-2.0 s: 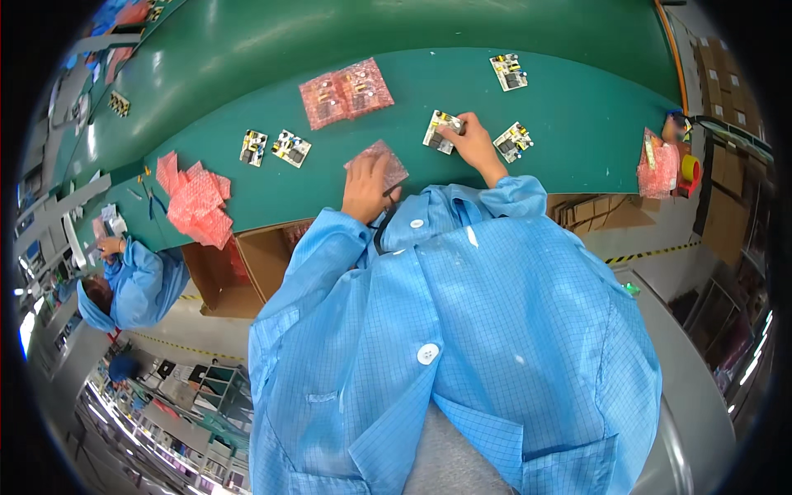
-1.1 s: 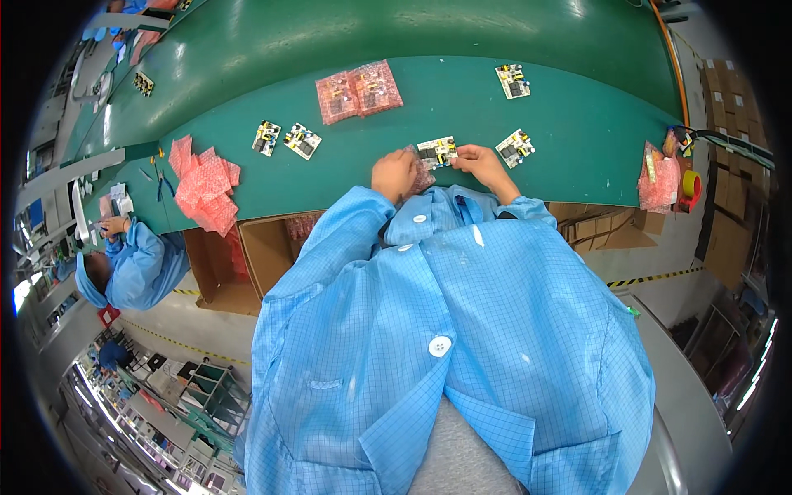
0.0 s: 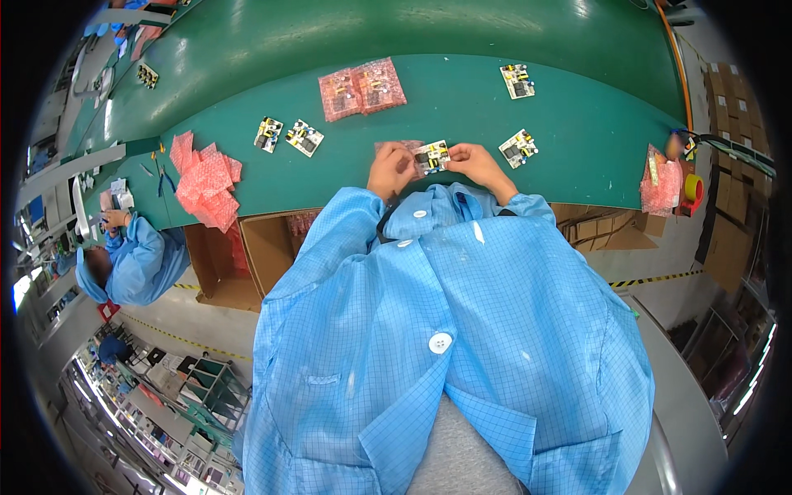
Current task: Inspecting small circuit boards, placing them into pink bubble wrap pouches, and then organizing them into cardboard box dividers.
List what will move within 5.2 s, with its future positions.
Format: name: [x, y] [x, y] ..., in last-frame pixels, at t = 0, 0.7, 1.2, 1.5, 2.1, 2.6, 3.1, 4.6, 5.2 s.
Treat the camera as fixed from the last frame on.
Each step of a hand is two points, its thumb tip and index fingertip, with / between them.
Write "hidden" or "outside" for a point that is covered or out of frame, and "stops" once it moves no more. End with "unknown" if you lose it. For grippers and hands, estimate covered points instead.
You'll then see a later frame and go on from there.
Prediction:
small circuit board: [431, 157] [428, 150] [425, 144] [416, 147] [359, 147] stops
small circuit board: [517, 82] [517, 82] [517, 82] [517, 82] [517, 82] [482, 92] [454, 123] [469, 163] [459, 100]
pink bubble wrap pouch: [398, 158] [406, 147] [416, 143] [412, 147] [359, 147] stops
pink bubble wrap pouch: hidden hidden hidden hidden hidden hidden hidden [443, 126] [426, 127]
left hand: [412, 164]/[409, 159] [410, 157]/[408, 151] [423, 153]/[420, 149] [401, 139]/[392, 130] [346, 161]/[345, 164] [251, 175]/[236, 169] [245, 175]/[228, 173] [437, 133]/[427, 119] [409, 150]/[403, 139]
right hand: [445, 165]/[445, 157] [440, 162]/[440, 151] [438, 155]/[436, 144] [435, 155]/[430, 145] [517, 88]/[542, 79] [478, 95]/[499, 81] [453, 134]/[469, 114] [483, 171]/[479, 168] [475, 116]/[461, 110]

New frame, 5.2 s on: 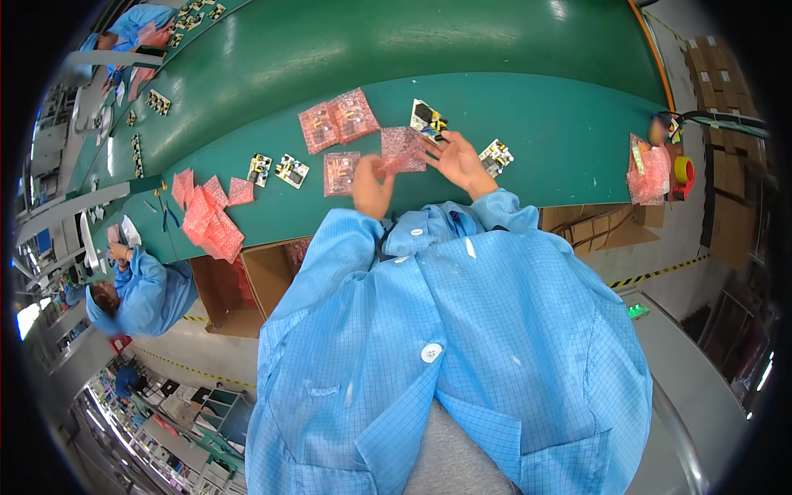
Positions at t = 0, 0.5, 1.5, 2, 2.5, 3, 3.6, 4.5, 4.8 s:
small circuit board: [428, 120] [467, 108] [437, 170] [440, 165] [429, 164] [438, 161] [439, 155] [430, 158] [418, 159]
pink bubble wrap pouch: [401, 150] [398, 171] [397, 181] [394, 179] [393, 169] [391, 158] [403, 161] [408, 158] [413, 158]
pink bubble wrap pouch: [415, 148] [458, 132] [467, 125] stops
left hand: [388, 173]/[381, 163] [408, 202]/[413, 176] [406, 181]/[402, 172] [399, 178]/[392, 174] [403, 180]/[401, 173] [400, 174]/[392, 165] [413, 167]/[411, 162] [413, 171]/[413, 167] [419, 167]/[418, 162]
right hand: [446, 133]/[433, 128] [477, 119]/[471, 114] [449, 180]/[448, 170] [451, 176]/[451, 165] [442, 175]/[443, 159] [449, 169]/[451, 159] [450, 168]/[453, 154] [437, 170]/[440, 161] [432, 173]/[432, 161]

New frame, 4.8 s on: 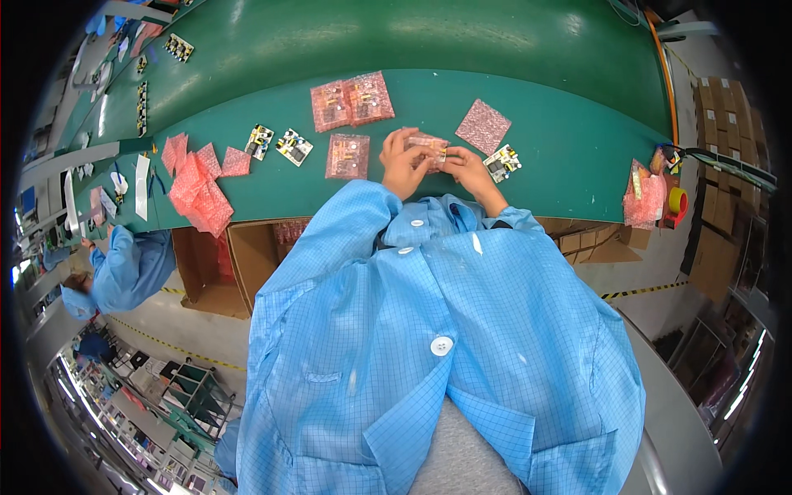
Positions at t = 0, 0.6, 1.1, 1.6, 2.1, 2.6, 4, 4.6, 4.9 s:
small circuit board: [428, 152] [408, 163] [386, 156] stops
small circuit board: [502, 162] [502, 162] [502, 162] [496, 159] [497, 161] [486, 164] stops
pink bubble wrap pouch: [423, 151] [407, 163] [386, 156] stops
pink bubble wrap pouch: [483, 126] [483, 126] [477, 119] [460, 132] stops
pink bubble wrap pouch: [235, 162] [235, 162] [235, 162] [233, 172] [286, 168] [419, 143] stops
left hand: [427, 160]/[427, 156] [405, 169]/[402, 173] [293, 177]/[279, 171] [264, 167]/[249, 164] [295, 178]/[289, 175] [402, 257]/[411, 222] [379, 278]/[369, 225] [392, 227]/[389, 217] [382, 225]/[376, 220]
right hand: [439, 168]/[440, 156] [413, 161]/[412, 144] [473, 132]/[492, 111] [504, 159]/[529, 144] [487, 177]/[517, 157] [490, 278]/[483, 234] [493, 285]/[502, 273] [515, 189]/[525, 177] [472, 168]/[508, 154]

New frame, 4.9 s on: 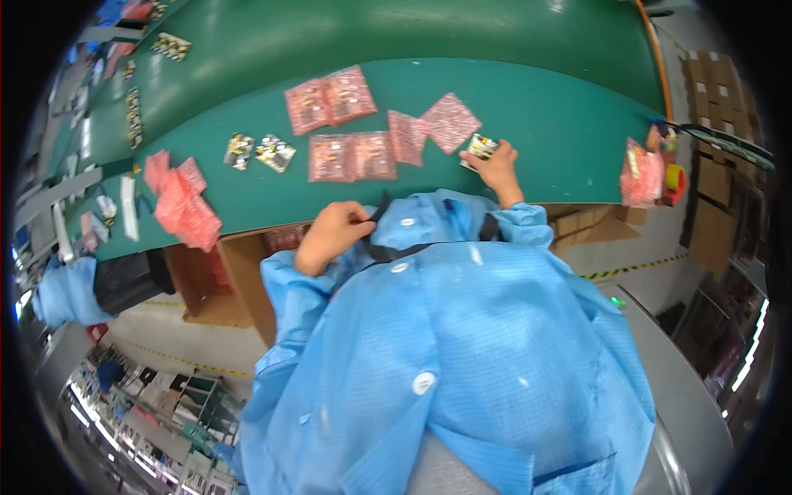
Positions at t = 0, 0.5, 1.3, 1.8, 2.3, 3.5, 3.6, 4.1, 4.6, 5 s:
small circuit board: [479, 151] [477, 150] [478, 156] [475, 157] [473, 158] [469, 171] [470, 168] [469, 163] [460, 151] [460, 156]
pink bubble wrap pouch: [449, 123] [449, 123] [449, 123] [440, 119] [487, 117] [504, 116] stops
pink bubble wrap pouch: [407, 137] [407, 137] [407, 137] [407, 135] [413, 133] [434, 165] [436, 163] [424, 148] [421, 148] [429, 150]
left hand: [371, 227]/[365, 223] [380, 206]/[375, 199] [302, 146]/[271, 163] [407, 158]/[398, 136] [411, 142]/[408, 139] [425, 159]/[424, 142] [427, 161]/[426, 144] [434, 157]/[437, 147] [436, 158]/[434, 150] [433, 157]/[434, 153]
right hand: [462, 158]/[497, 140] [462, 160]/[499, 138] [466, 164]/[500, 141] [448, 134]/[464, 117] [498, 127]/[497, 132] [484, 165]/[485, 168] [488, 169]/[486, 169] [485, 174]/[485, 166] [471, 165]/[475, 156] [473, 172]/[476, 161]

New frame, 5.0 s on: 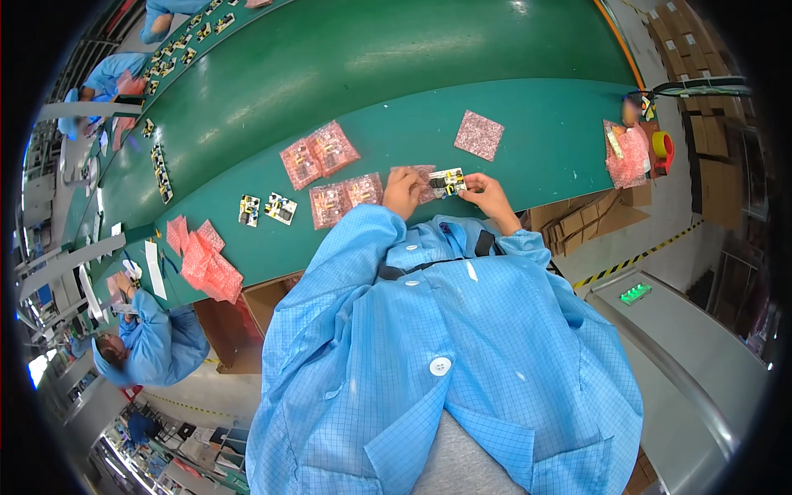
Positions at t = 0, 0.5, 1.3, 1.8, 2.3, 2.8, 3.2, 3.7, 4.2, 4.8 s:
small circuit board: [447, 182] [438, 177] [411, 171] [394, 191] [385, 191] [371, 191] [326, 208] stops
small circuit board: [281, 208] [281, 208] [281, 208] [281, 208] [281, 208] [281, 208] [281, 208] [275, 206] [407, 183] [471, 204]
pink bubble wrap pouch: [479, 135] [479, 135] [479, 135] [479, 135] [479, 135] [479, 135] [479, 135] [411, 178] [425, 194] [413, 197]
pink bubble wrap pouch: [416, 183] [420, 176] [399, 171] [383, 194] [379, 193] [369, 191] [326, 208] stops
left hand: [421, 188]/[421, 185] [426, 189]/[427, 183] [362, 163]/[357, 151] [381, 194]/[394, 182] [355, 188]/[374, 177] [342, 199]/[363, 188] [323, 216]/[335, 217] [296, 199]/[268, 218] [413, 201]/[390, 168] [421, 204]/[417, 195]
right hand: [460, 194]/[462, 183] [451, 187]/[453, 182] [431, 181]/[429, 173] [417, 195]/[410, 187] [406, 195]/[399, 187] [385, 195]/[380, 187] [405, 151]/[407, 130] [429, 185]/[435, 165] [415, 163]/[405, 168] [484, 202]/[478, 199]

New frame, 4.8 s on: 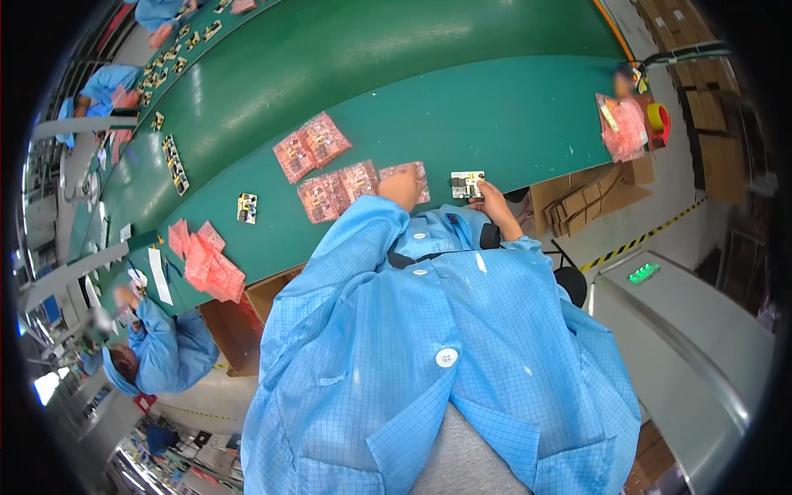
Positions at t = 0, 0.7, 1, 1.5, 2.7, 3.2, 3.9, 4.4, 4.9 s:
small circuit board: [467, 184] [443, 175] [435, 181] [420, 171] [383, 163] [379, 159] [359, 182] stops
small circuit board: [246, 208] [246, 208] [246, 208] [246, 208] [246, 208] [246, 208] [246, 208] [247, 210] [271, 202]
pink bubble wrap pouch: [407, 182] [407, 182] [409, 179] [409, 171] [375, 164] [375, 158] [359, 182] stops
left hand: [416, 188]/[411, 179] [419, 184]/[417, 181] [416, 183]/[415, 181] [421, 175]/[419, 168] [383, 175]/[379, 170] [381, 167]/[374, 153] [357, 195]/[365, 193] [262, 216]/[237, 220] [283, 211]/[282, 212]
right hand: [480, 182]/[474, 180] [457, 187]/[456, 174] [448, 187]/[448, 176] [431, 178]/[430, 169] [395, 168]/[389, 162] [397, 163]/[390, 152] [370, 178]/[374, 179] [391, 168]/[396, 158] [388, 159]/[383, 156]

